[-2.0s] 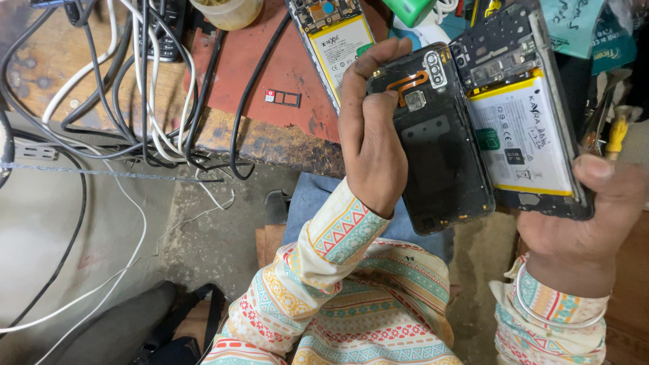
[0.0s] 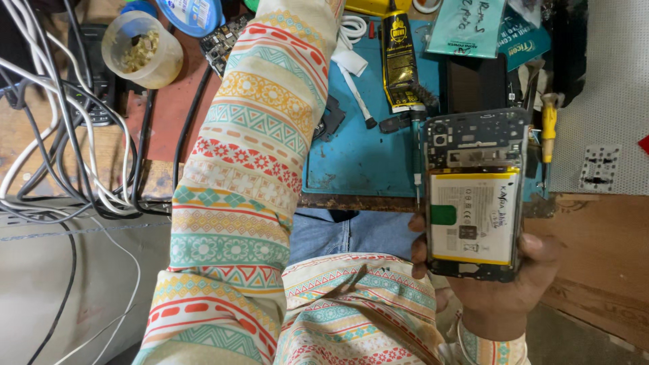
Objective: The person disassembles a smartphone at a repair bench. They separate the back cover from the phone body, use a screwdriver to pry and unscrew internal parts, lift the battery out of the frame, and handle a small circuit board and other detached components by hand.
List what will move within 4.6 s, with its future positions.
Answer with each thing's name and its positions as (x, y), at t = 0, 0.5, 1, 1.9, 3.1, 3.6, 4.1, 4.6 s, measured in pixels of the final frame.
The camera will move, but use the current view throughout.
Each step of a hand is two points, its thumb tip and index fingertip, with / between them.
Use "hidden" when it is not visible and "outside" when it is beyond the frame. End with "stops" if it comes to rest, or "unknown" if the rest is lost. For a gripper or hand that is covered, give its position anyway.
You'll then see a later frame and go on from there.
opened smartphone body with handwritten battery label: (474, 195) (449, 184) (433, 169) (408, 194) (382, 220) (299, 150) (302, 142) (311, 201)
green precision screwdriver: (417, 157) (417, 157) (417, 157) (417, 157) (417, 157) (417, 157) (465, 159) (420, 208)
right hand: (539, 233)/(447, 181) (509, 225)/(415, 176) (501, 192)/(404, 166) (584, 232)/(412, 190) (443, 250)/(421, 210) (431, 169)/(458, 142) (471, 176)/(558, 127) (411, 228)/(429, 166)

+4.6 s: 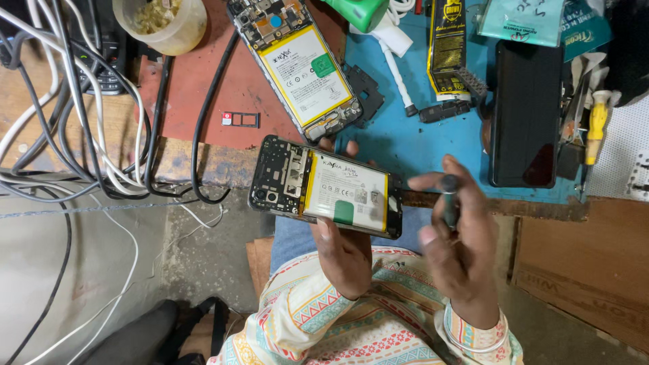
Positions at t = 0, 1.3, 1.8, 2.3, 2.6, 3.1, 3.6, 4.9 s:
opened smartphone body with handwritten battery label: (327, 189) (337, 181) (349, 171) (352, 173) (355, 172) (357, 171) (359, 169) (364, 166)
green precision screwdriver: (449, 205) (399, 178) (454, 164) (483, 123) (470, 116) (460, 111) stops
left hand: (319, 221)/(311, 154) (311, 219)/(266, 146) (323, 213)/(281, 141) (326, 208)/(313, 163) (329, 207)/(316, 163) (330, 208)/(318, 164) (333, 208)/(316, 154) (344, 207)/(326, 143)
right hand: (427, 222)/(453, 160) (373, 212)/(408, 117) (424, 179)/(433, 146) (460, 138)/(542, 116) (445, 131)/(512, 106) (439, 126)/(499, 90) (430, 127)/(497, 97) (426, 123)/(499, 85)

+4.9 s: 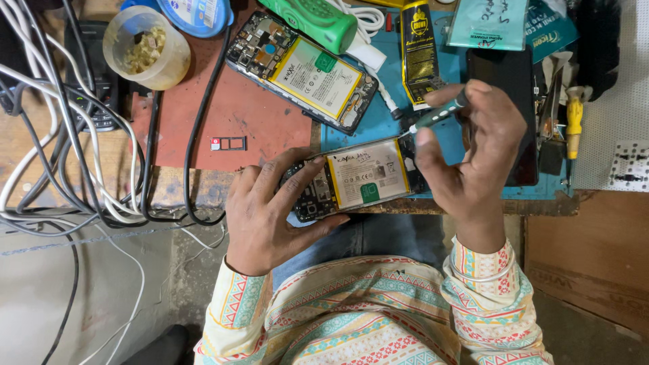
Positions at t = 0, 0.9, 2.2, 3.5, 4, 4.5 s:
green precision screwdriver: (436, 117) (469, 109) (411, 153) (478, 121) (485, 120) (479, 127)
left hand: (341, 219)/(317, 158) (346, 221)/(319, 162) (320, 173)/(314, 157) (345, 220)/(315, 150) (341, 215)/(330, 144) (333, 213)/(318, 127)
right hand: (412, 131)/(475, 90) (444, 123)/(535, 87) (393, 169)/(462, 136) (461, 136)/(545, 119) (464, 140)/(546, 115) (458, 139)/(540, 122)

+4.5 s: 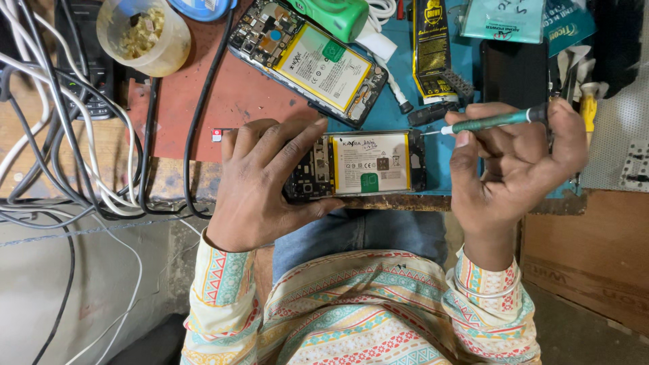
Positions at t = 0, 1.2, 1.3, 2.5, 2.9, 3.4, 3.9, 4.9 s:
green precision screwdriver: (487, 123) (472, 107) (466, 110) (474, 109) (478, 105) (415, 114) (393, 109) (484, 145)
left hand: (334, 207)/(321, 119) (331, 196)/(327, 121) (332, 197)/(326, 121) (331, 200)/(326, 129) (333, 199)/(328, 127) (313, 164)/(287, 125) (310, 168)/(291, 138) (261, 108)/(250, 94)
right hand: (464, 134)/(551, 119) (459, 122)/(522, 92) (453, 124)/(519, 95) (448, 125)/(517, 88) (452, 122)/(531, 95) (393, 135)/(490, 95) (374, 129)/(468, 82) (461, 161)/(558, 144)

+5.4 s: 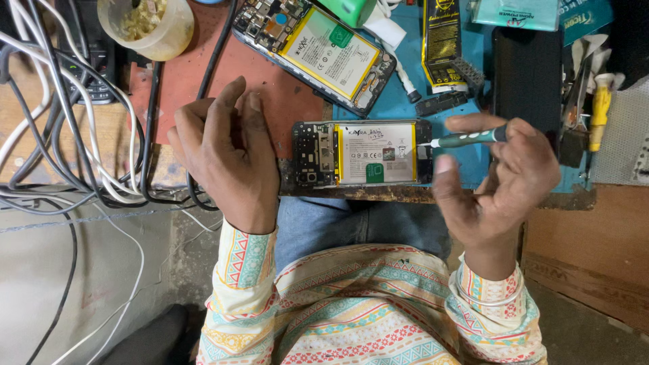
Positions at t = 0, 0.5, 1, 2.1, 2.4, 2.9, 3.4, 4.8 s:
green precision screwdriver: (464, 139) (469, 124) (464, 131) (482, 124) (482, 124) (481, 123) (485, 123) (489, 116)
left hand: (253, 98)/(240, 86) (339, 144)/(331, 120) (425, 147)/(430, 129) (423, 158)/(414, 127) (422, 155)/(414, 125) (418, 156)/(413, 126) (420, 151)/(414, 131) (241, 83)/(232, 73)
right hand: (440, 158)/(512, 123) (449, 136)/(524, 105) (443, 148)/(514, 115) (464, 136)/(545, 112) (461, 139)/(543, 116) (460, 138)/(543, 115) (463, 136)/(547, 115) (468, 129)/(552, 110)

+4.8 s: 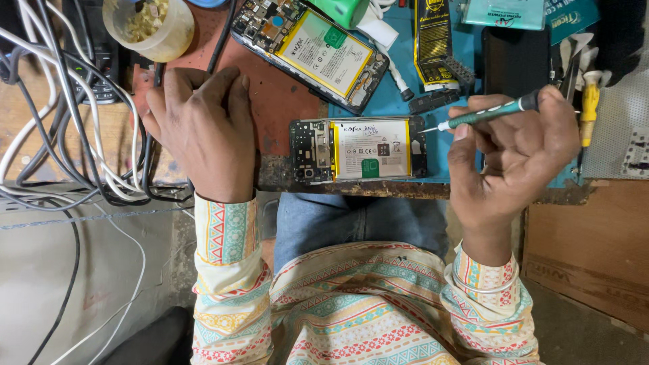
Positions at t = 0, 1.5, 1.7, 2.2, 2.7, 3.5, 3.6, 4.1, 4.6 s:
green precision screwdriver: (483, 115) (464, 115) (473, 111) (493, 114) (491, 121) (483, 122) (480, 122) (472, 123) (472, 127)
left hand: (241, 85)/(232, 76) (429, 128)/(412, 122) (429, 138)/(433, 121) (431, 141)/(418, 125) (283, 86)/(271, 80) (218, 82)/(208, 72) (248, 94)/(242, 81) (432, 141)/(439, 126) (430, 139)/(420, 128)
right hand: (463, 128)/(543, 107) (436, 133)/(518, 100) (453, 127)/(524, 92) (464, 130)/(558, 111) (466, 135)/(555, 116) (460, 133)/(539, 109) (463, 132)/(538, 108) (445, 152)/(520, 110) (441, 144)/(526, 105)

